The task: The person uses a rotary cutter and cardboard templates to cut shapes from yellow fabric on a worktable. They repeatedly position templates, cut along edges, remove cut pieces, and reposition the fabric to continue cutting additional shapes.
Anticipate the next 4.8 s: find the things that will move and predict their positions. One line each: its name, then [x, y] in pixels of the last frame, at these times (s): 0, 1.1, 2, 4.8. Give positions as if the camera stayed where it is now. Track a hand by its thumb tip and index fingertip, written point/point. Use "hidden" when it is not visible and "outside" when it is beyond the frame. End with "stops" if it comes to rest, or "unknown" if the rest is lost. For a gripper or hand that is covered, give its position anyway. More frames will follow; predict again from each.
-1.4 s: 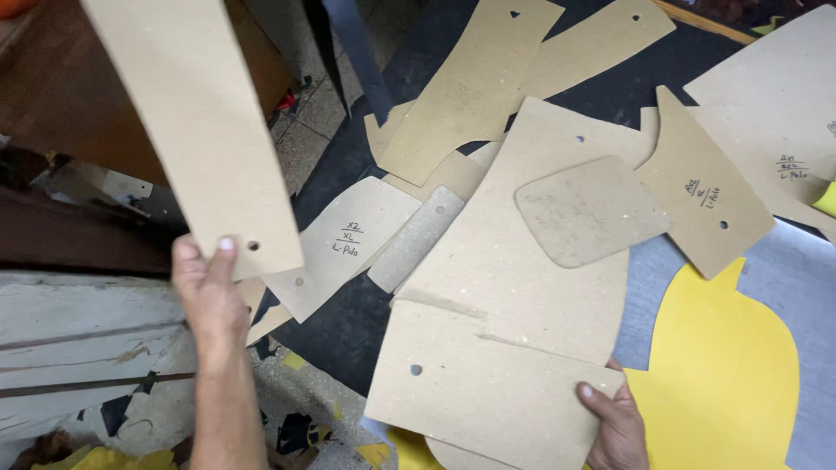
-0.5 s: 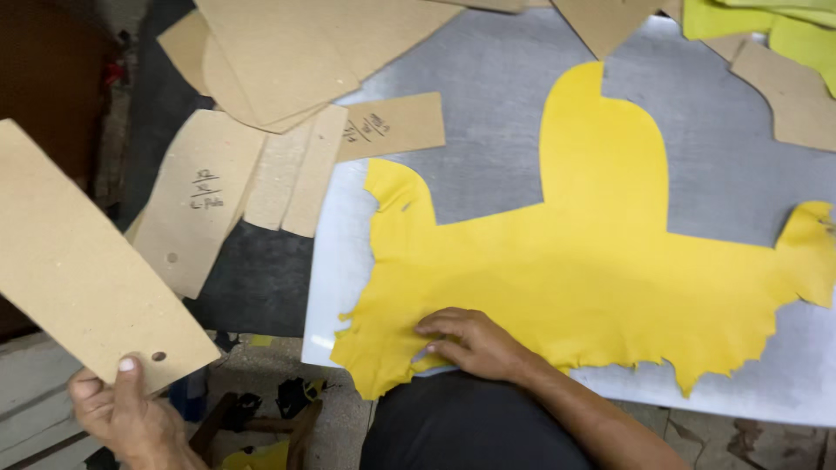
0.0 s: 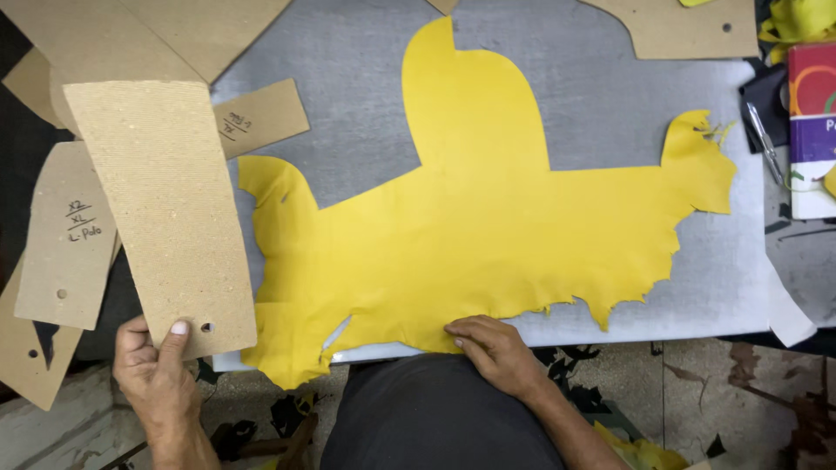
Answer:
short rectangular cardboard template: [163, 215] [111, 365] [213, 269] [206, 246]
long curved cardboard template: [37, 342] [37, 342] [37, 342] outside
left hand: [181, 324]/[168, 319] [186, 443]/[185, 439] [195, 341]/[177, 337] outside
right hand: [461, 341]/[452, 327] [584, 238]/[608, 214] [591, 232]/[633, 199] [590, 239]/[603, 224]

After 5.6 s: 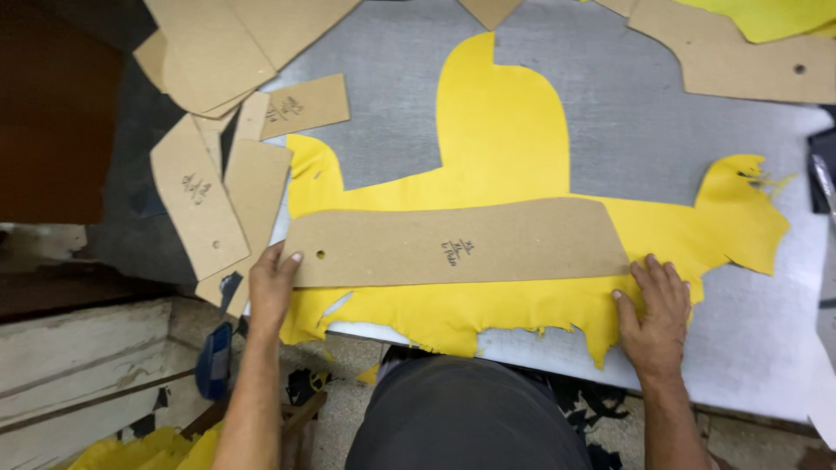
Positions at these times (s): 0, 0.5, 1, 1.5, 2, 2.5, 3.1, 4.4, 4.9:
long curved cardboard template: [455, 244] [478, 261] [491, 252] [497, 275] [521, 267] [514, 246] [550, 238] [459, 236] [513, 160]
left hand: [297, 258]/[290, 244] [320, 289]/[308, 261] [310, 248]/[314, 240] [349, 291]/[344, 266] [333, 283]/[329, 259] [368, 273]/[357, 242] [332, 253]/[338, 227] [328, 265]/[320, 253] [336, 268]/[321, 238]
right hand: [617, 295]/[632, 268] [627, 306]/[636, 297] [684, 280]/[682, 270] [632, 325]/[657, 305] [654, 333]/[669, 315] [668, 284]/[687, 262] [683, 296]/[695, 275] [611, 261]/[628, 245] unknown

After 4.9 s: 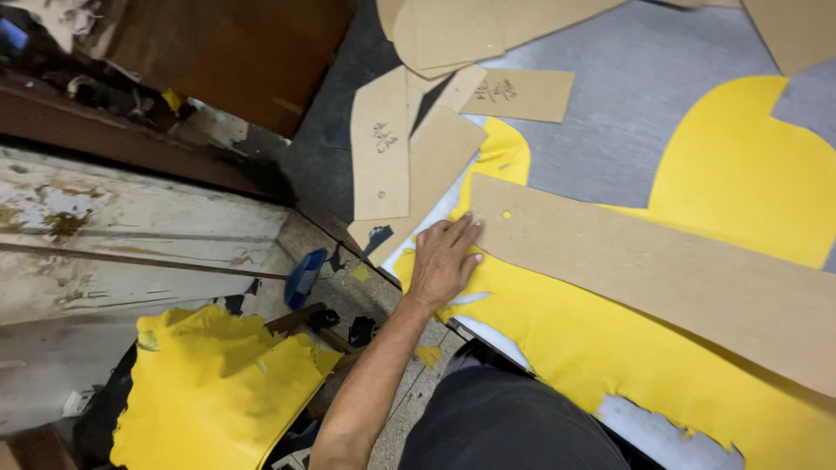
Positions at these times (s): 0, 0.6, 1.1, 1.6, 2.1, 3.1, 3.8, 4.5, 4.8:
short rectangular cardboard template: [434, 163] [434, 163] [434, 163] [423, 162] [435, 192] [728, 447] [779, 400] [832, 401] outside
long curved cardboard template: [739, 227] outside stops
large yellow fabric sheet: [666, 346] [666, 346] [666, 346] [666, 346] [666, 346] [666, 346] [666, 346] [636, 298] [669, 302]
left hand: [478, 258]/[476, 224] [442, 228]/[430, 195] [429, 213]/[423, 184] [418, 211]/[410, 189] [393, 193]/[403, 180] [587, 349]/[598, 334] [522, 344]/[530, 332] [422, 278]/[411, 266] [417, 280]/[406, 272]

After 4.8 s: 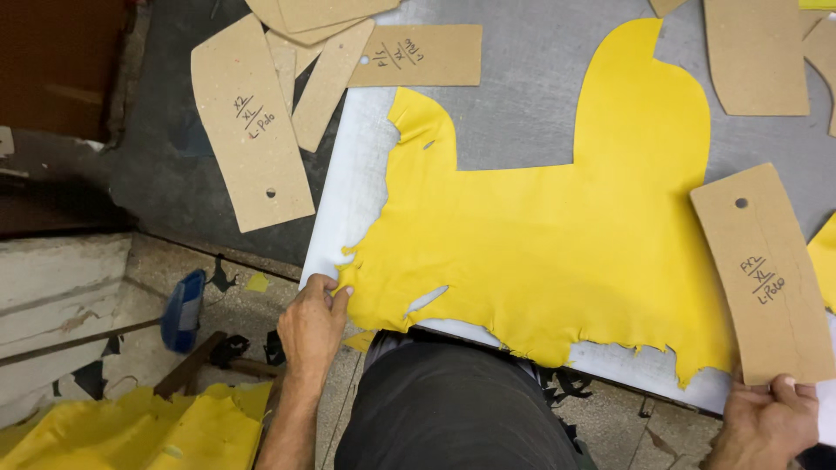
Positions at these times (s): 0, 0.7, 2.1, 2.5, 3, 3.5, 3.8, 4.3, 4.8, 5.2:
short rectangular cardboard template: [764, 274] [570, 206] [492, 209] [495, 207] [496, 213] [494, 207] stops
large yellow fabric sheet: [614, 248] [638, 251] stops
left hand: [347, 290]/[330, 284] [361, 263]/[354, 258] [399, 252]/[396, 218] [392, 252]/[392, 220] [355, 231]/[366, 202] [399, 249]/[395, 222] [396, 252]/[393, 223] [393, 245]/[389, 216] [383, 236]/[377, 210] [458, 328]/[459, 307]
right hand: [781, 372]/[803, 340] [554, 350]/[544, 341] [565, 254]/[577, 226] [568, 254]/[580, 225] [589, 250]/[604, 224] [577, 254]/[587, 230] [573, 253]/[584, 228] [567, 245]/[579, 219] [575, 270]/[624, 234] [721, 292]/[749, 276]

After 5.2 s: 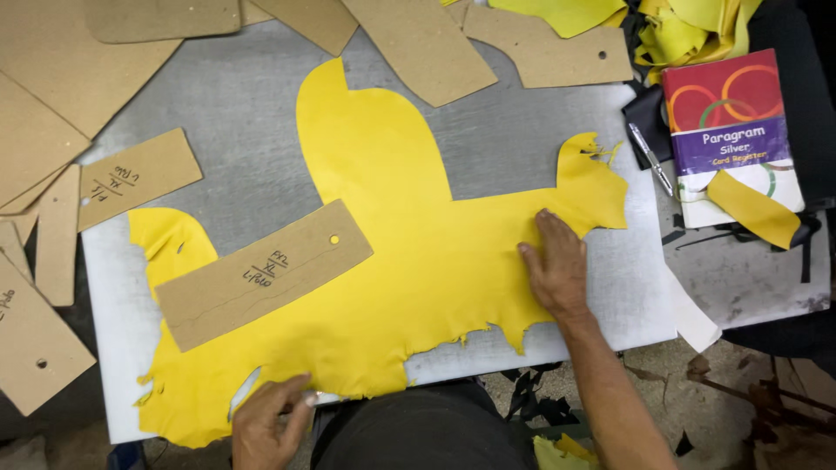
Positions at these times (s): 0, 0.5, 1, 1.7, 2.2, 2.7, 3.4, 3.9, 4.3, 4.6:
slim silver cutting knife: [649, 159] hidden hidden [195, 273] [211, 268] [363, 201] [367, 210] [406, 281] [387, 294] [205, 326]
left hand: [310, 394]/[305, 373] [358, 446]/[353, 428] [292, 453]/[292, 433] [299, 332]/[262, 285] [296, 331]/[273, 290] [284, 327]/[265, 293] [353, 266]/[357, 224] [357, 270]/[359, 227] [267, 268]/[292, 259] [273, 260]/[286, 255]

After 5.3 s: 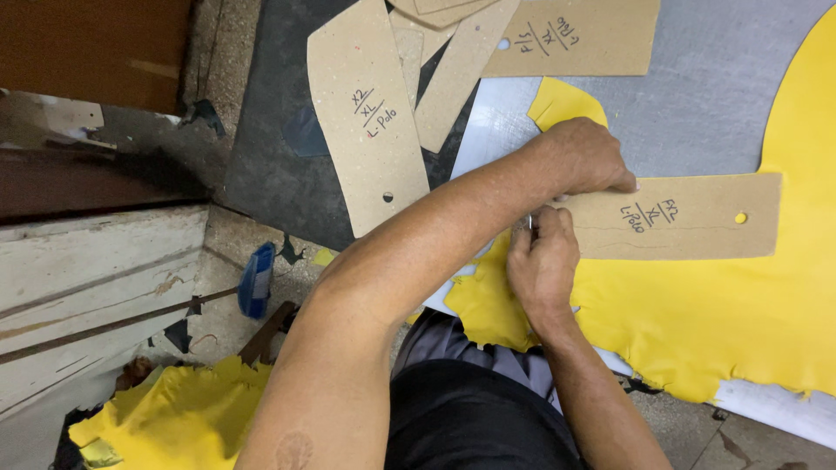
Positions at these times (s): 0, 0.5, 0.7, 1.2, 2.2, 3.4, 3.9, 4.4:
short rectangular cardboard template: [650, 217] [650, 217] [650, 217] [650, 217] [656, 142] [578, 101] stops
slim silver cutting knife: [530, 225] [524, 268] [525, 287] [593, 280] [745, 265] [765, 162] [705, 307] hidden
small yellow fabric scrap: hidden hidden hidden hidden [570, 117] [549, 151] [666, 323] hidden
left hand: [622, 193]/[599, 181] [611, 194]/[606, 189] [605, 195]/[615, 196] [565, 208]/[623, 193] [543, 181]/[551, 157] [525, 155]/[489, 155] [661, 322]/[647, 310] [471, 262]/[444, 247]
right hand: [527, 230]/[531, 215] [522, 283]/[529, 260] [522, 307]/[529, 283] [558, 286]/[541, 253] [743, 272]/[757, 247] [716, 177]/[705, 169] [666, 317]/[658, 312] outside

